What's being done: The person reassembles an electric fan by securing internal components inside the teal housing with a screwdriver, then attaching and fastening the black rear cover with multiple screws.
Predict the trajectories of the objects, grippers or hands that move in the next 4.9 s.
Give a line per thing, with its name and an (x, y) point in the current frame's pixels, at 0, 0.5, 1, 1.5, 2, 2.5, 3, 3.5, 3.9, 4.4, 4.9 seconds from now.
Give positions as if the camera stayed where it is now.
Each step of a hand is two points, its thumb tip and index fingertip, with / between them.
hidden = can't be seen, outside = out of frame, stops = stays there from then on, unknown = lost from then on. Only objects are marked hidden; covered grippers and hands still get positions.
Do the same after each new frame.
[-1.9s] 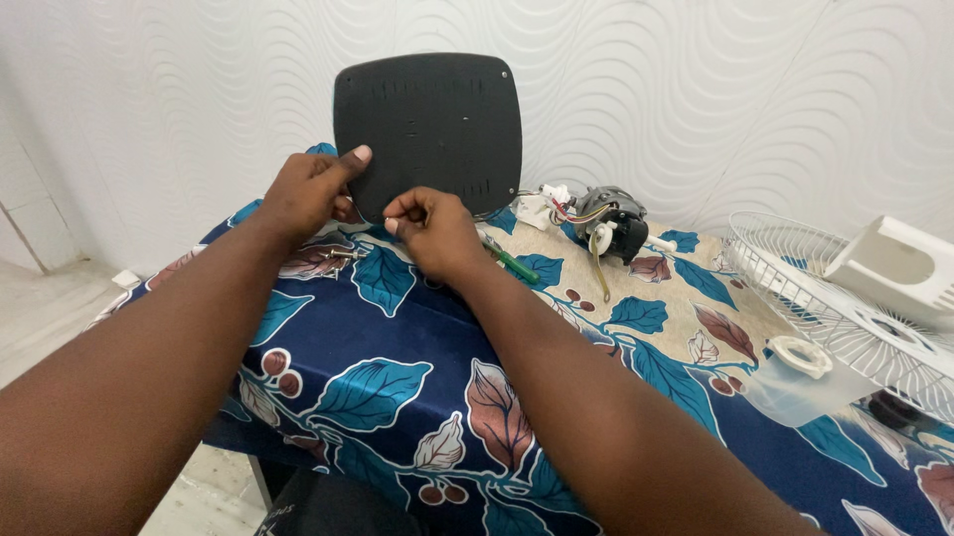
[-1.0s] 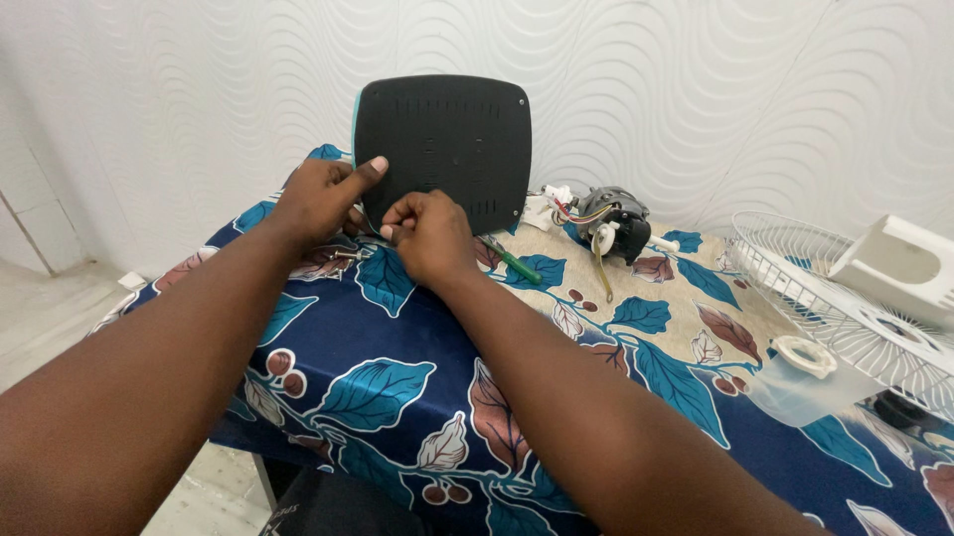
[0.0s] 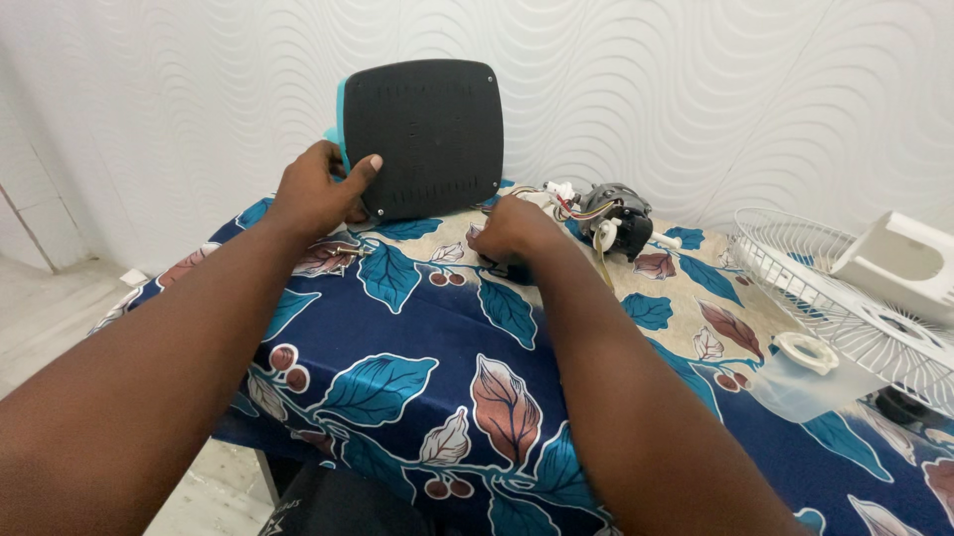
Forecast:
green screwdriver: (469, 243) (426, 227) (425, 222) (424, 223) (412, 222) (404, 220) (413, 219) (421, 219) (424, 220) (409, 219) (411, 216)
left hand: (375, 160)/(350, 168) (381, 178)/(355, 175) stops
right hand: (472, 241)/(497, 245) (420, 236)/(417, 222) (420, 232)/(421, 218) (416, 232)/(416, 218) (417, 232)/(418, 220) (411, 212)/(416, 212) (405, 217)/(416, 226) (415, 223)/(423, 213) (412, 221)/(428, 217) (413, 202)/(429, 233) (419, 220)/(434, 225)

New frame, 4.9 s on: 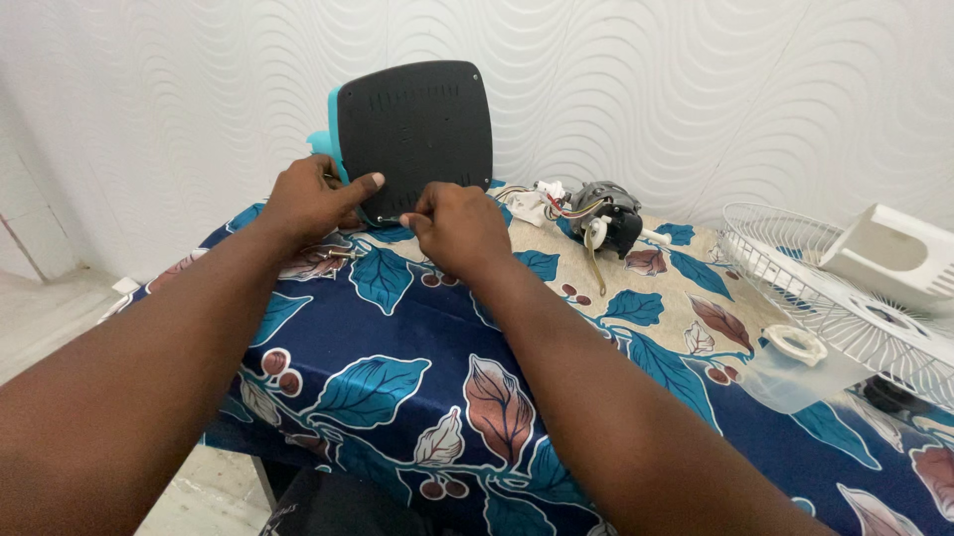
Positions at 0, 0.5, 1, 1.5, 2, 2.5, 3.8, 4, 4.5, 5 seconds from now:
green screwdriver: (400, 219) (414, 224) (414, 223) (402, 224) (414, 223) (404, 231) (428, 257) stops
small silver screw: (380, 219) (382, 220) (380, 220) (381, 223) (381, 221) (381, 222) (385, 225) (385, 225) (380, 226) (399, 236)
small silver screw: hidden hidden hidden hidden hidden hidden (367, 223) (403, 207) (409, 201) (420, 138)
left hand: (377, 181)/(347, 187) (380, 183)/(349, 189) (378, 184)/(348, 191) (379, 185)/(348, 191) (379, 185)/(349, 190) (379, 186)/(349, 191) (380, 182)/(336, 141) (381, 182)/(342, 149) (380, 148)/(351, 130) (416, 176)/(378, 141)
right hand: (409, 223)/(425, 228) (404, 227)/(411, 207) (402, 221)/(423, 220) (409, 207)/(427, 239) (403, 228)/(419, 224) (409, 240)/(426, 237) (372, 224)/(382, 221) (403, 211)/(412, 206) (411, 206)/(416, 199) (423, 148)/(426, 141)

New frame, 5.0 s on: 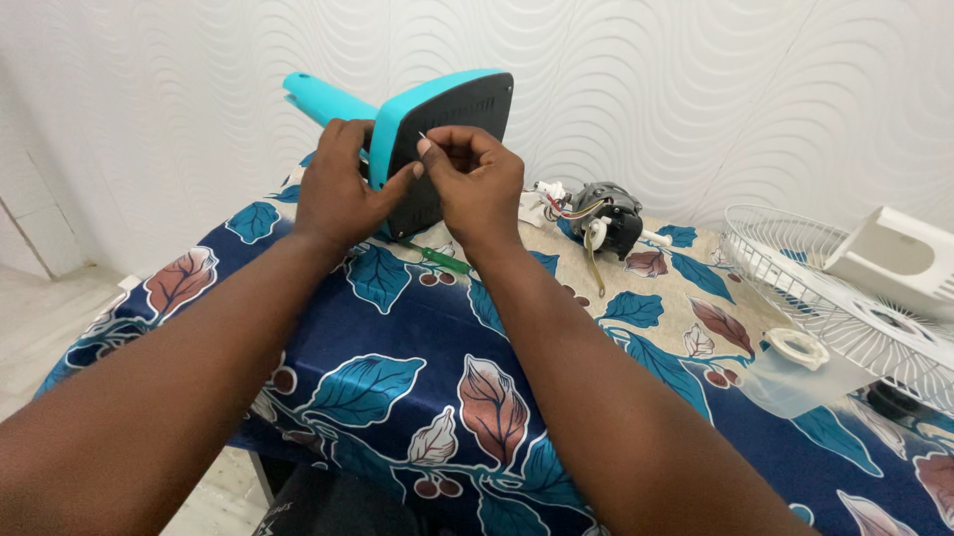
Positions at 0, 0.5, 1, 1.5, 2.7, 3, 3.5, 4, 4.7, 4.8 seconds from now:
green screwdriver: (440, 258) (440, 258) (440, 258) (440, 258) (434, 207) (449, 166) (458, 136) stops
small silver screw: (422, 136) (420, 133) hidden hidden (368, 99) (372, 102) (391, 110) stops
left hand: (418, 173)/(380, 138) (419, 179)/(385, 137) (422, 183)/(390, 136) (423, 184)/(393, 134) (392, 166)/(348, 140) (392, 169)/(352, 131) (397, 171)/(355, 127) stops
right hand: (425, 145)/(428, 138) (423, 141)/(422, 136) (422, 139)/(427, 137) (425, 137)/(433, 163) (449, 217)/(456, 213) (449, 176)/(458, 169) (456, 144)/(464, 133) (450, 139)/(460, 122) stops

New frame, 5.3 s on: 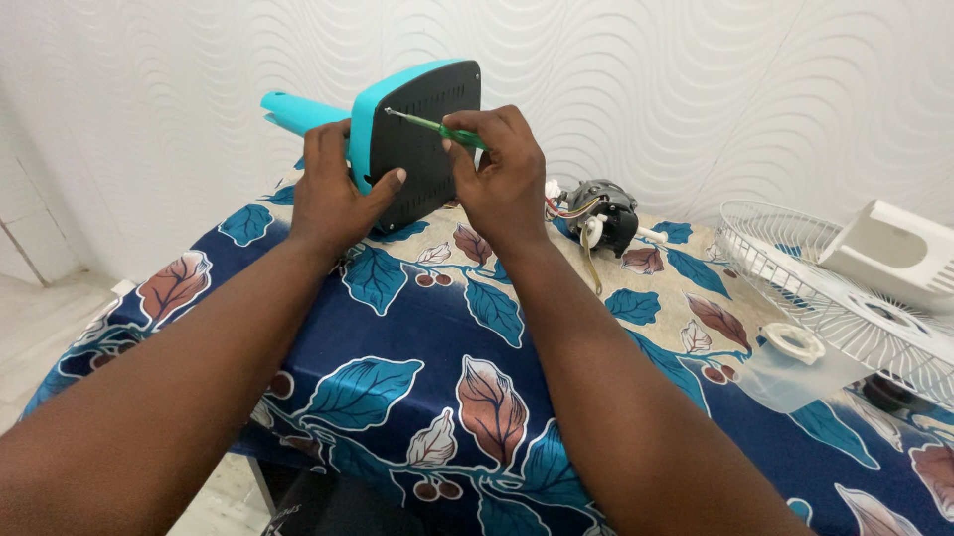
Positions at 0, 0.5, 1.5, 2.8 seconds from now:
green screwdriver: (444, 130) (440, 129) (436, 138) (443, 149)
right hand: (448, 143)/(447, 122) (445, 139)/(442, 121) (431, 144)/(437, 133) (433, 147)/(450, 147)

